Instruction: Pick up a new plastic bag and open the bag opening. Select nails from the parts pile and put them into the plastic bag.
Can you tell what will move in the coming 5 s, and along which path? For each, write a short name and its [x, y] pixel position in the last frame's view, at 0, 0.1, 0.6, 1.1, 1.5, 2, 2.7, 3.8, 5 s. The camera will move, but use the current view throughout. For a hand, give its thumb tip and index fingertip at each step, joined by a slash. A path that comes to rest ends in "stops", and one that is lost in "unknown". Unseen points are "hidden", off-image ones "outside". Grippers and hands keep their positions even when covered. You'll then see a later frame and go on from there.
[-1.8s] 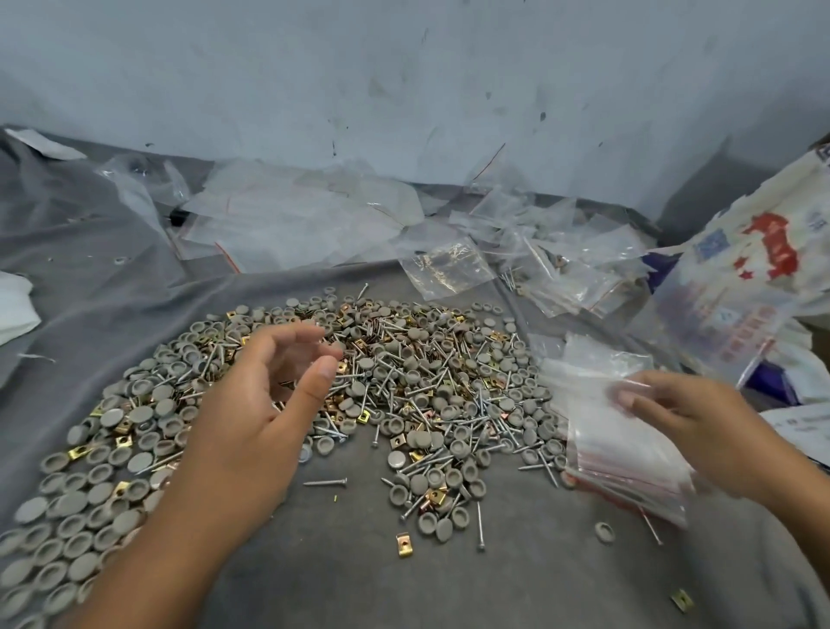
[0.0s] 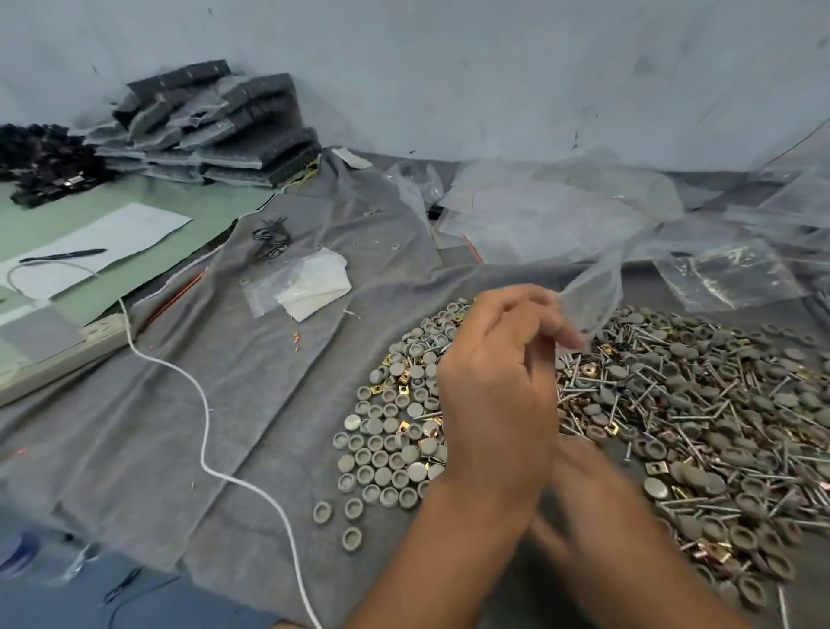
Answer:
clear zip bag for nails and fittings: hidden hidden hidden hidden [591, 341] [620, 378] [552, 321] [536, 310] [599, 357]

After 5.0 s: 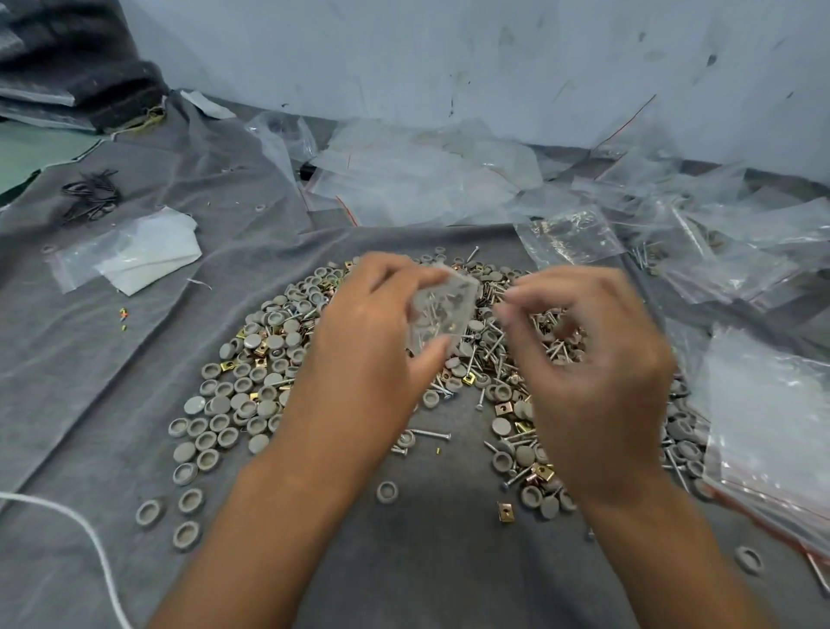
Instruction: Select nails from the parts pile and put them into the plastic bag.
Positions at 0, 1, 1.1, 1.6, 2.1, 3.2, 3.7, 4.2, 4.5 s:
clear zip bag for nails and fittings: [441, 309] [402, 272] [399, 272] [454, 337] [377, 262] [409, 296] [451, 338] [383, 279] [373, 278]
steel nail: hidden hidden [384, 421] [478, 326] hidden hidden hidden hidden hidden
left hand: [449, 341]/[444, 270] [414, 299]/[392, 235] [409, 299]/[388, 232] [466, 365]/[463, 291] [400, 290]/[372, 219] [419, 329]/[409, 257] [460, 362]/[469, 297] [398, 309]/[375, 240] [392, 308]/[368, 239]
right hand: [505, 303]/[508, 295] [385, 415]/[392, 412] [389, 418]/[391, 410] [485, 324]/[480, 302] [380, 438]/[380, 418] [477, 339]/[450, 331] [470, 339]/[471, 311] [390, 420]/[398, 409] [401, 400]/[406, 400]

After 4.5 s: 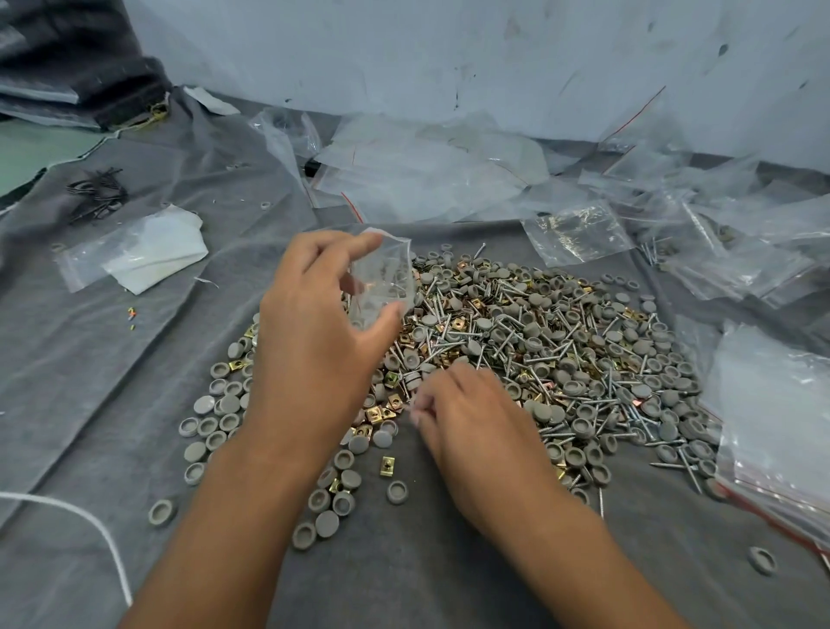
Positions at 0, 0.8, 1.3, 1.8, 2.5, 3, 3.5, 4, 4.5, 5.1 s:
clear zip bag for nails and fittings: [383, 276] [398, 294] [426, 311] [429, 305] [388, 286] [386, 286] [434, 317] [436, 330] [433, 335] [433, 316]
small bunch of brass clip nuts: hidden hidden hidden hidden hidden [416, 379] [454, 313] [446, 324] [456, 313] [475, 301]
steel nail: hidden [438, 309] [444, 292] hidden hidden hidden hidden hidden hidden hidden
left hand: [401, 307]/[377, 237] [414, 323]/[397, 251] [443, 335]/[436, 262] [448, 336]/[435, 261] [411, 313]/[380, 246] [408, 309]/[378, 241] [453, 350]/[443, 274] [462, 328]/[463, 308] [454, 327]/[448, 311] [454, 332]/[438, 286]
right hand: [410, 399]/[415, 398] [440, 311]/[432, 315] [453, 295]/[451, 275] [456, 302]/[458, 276] [389, 404]/[377, 382] [419, 364]/[402, 363] [462, 309]/[443, 318] [453, 324]/[458, 315] [468, 321]/[461, 310] [481, 308]/[471, 290]

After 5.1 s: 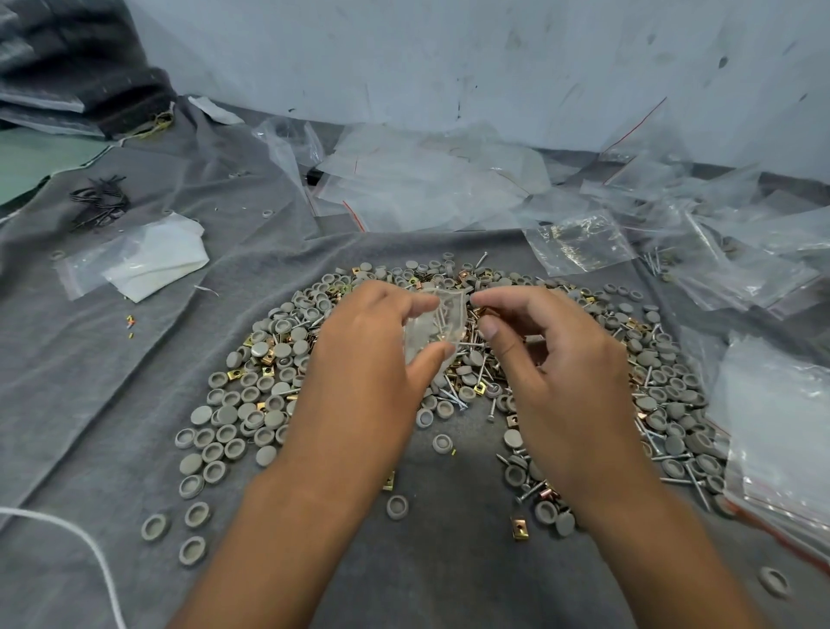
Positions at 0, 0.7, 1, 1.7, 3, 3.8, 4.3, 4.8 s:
clear zip bag for nails and fittings: [434, 327] [442, 353] [432, 344] [432, 334] [415, 315] [403, 307] [397, 300] [404, 303]
small bunch of brass clip nuts: [477, 313] [468, 320] [454, 334] hidden hidden hidden hidden hidden
left hand: [456, 343]/[439, 296] [468, 341]/[462, 316] [474, 348]/[467, 313] [458, 352]/[456, 284] [424, 347]/[429, 278] [422, 338]/[419, 268] [415, 329]/[406, 262] [421, 330]/[411, 265]
right hand: [483, 320]/[474, 301] [457, 336]/[466, 324] [460, 343]/[457, 326] [457, 324]/[451, 300] [471, 314]/[468, 293] [454, 335]/[457, 333] [361, 469]/[375, 463] [374, 494]/[395, 465]

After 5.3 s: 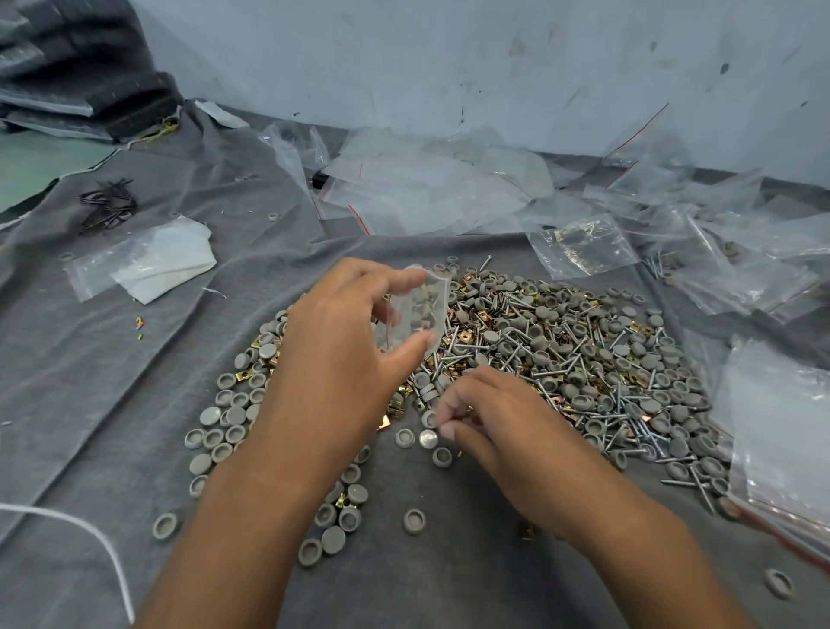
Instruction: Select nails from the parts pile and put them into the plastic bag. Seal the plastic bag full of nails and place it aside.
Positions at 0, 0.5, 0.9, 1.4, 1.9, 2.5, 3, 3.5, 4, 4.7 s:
clear zip bag for nails and fittings: [419, 309] [412, 308] [418, 310] [454, 329] [479, 354] [482, 381] [485, 384] [507, 352] [520, 345] [495, 367]
left hand: [433, 336]/[427, 272] [431, 333]/[421, 269] [437, 341]/[427, 275] [470, 340]/[470, 287] [485, 323]/[458, 266] [501, 331]/[473, 273] [509, 338]/[476, 285] [496, 331]/[455, 286] [483, 319]/[450, 270] [488, 315]/[459, 274]
right hand: [438, 425]/[439, 427] [470, 444]/[463, 417] [473, 401]/[467, 396] [496, 310]/[488, 276] [560, 304]/[534, 303] [511, 325]/[500, 333] [510, 331]/[492, 338] [539, 323]/[521, 318] [558, 308]/[543, 302] [523, 326]/[558, 281]

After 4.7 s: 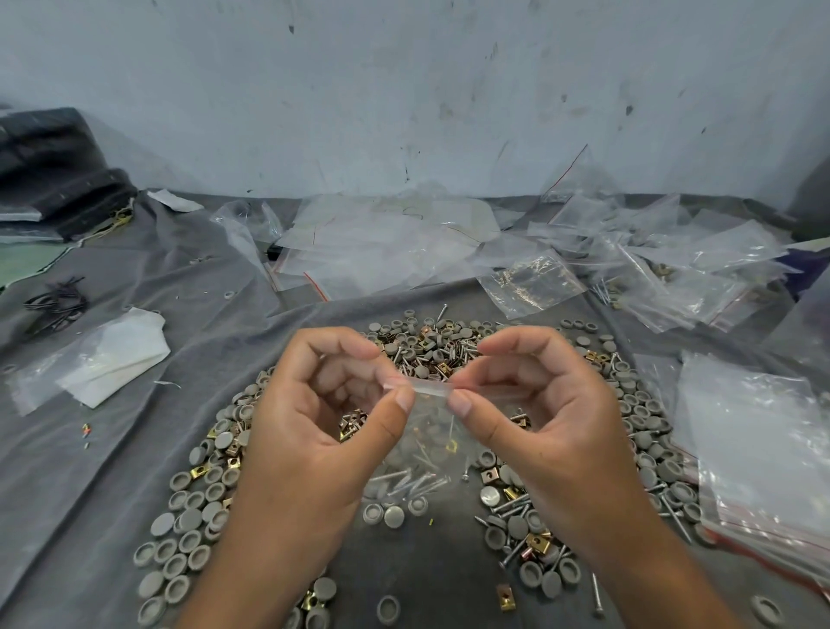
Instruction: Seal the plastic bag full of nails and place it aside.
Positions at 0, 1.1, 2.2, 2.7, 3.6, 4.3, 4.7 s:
clear zip bag for nails and fittings: [425, 444] [440, 435] [438, 438] [431, 452] [531, 309] hidden hidden
empty clear zip bag: [759, 447] [759, 447] [759, 447] [759, 447] [759, 447] [779, 454] [801, 469]
left hand: [411, 393]/[380, 354] [416, 397]/[345, 369] [411, 401]/[361, 344] [450, 444]/[382, 336] [312, 357]/[331, 314] [314, 346]/[339, 326] [375, 369]/[409, 358]
right hand: [447, 398]/[476, 347] [474, 389]/[517, 340] [493, 395]/[541, 348] [473, 409]/[500, 365] [583, 219]/[598, 204] [721, 521]/[715, 462] [782, 381]/[744, 389]

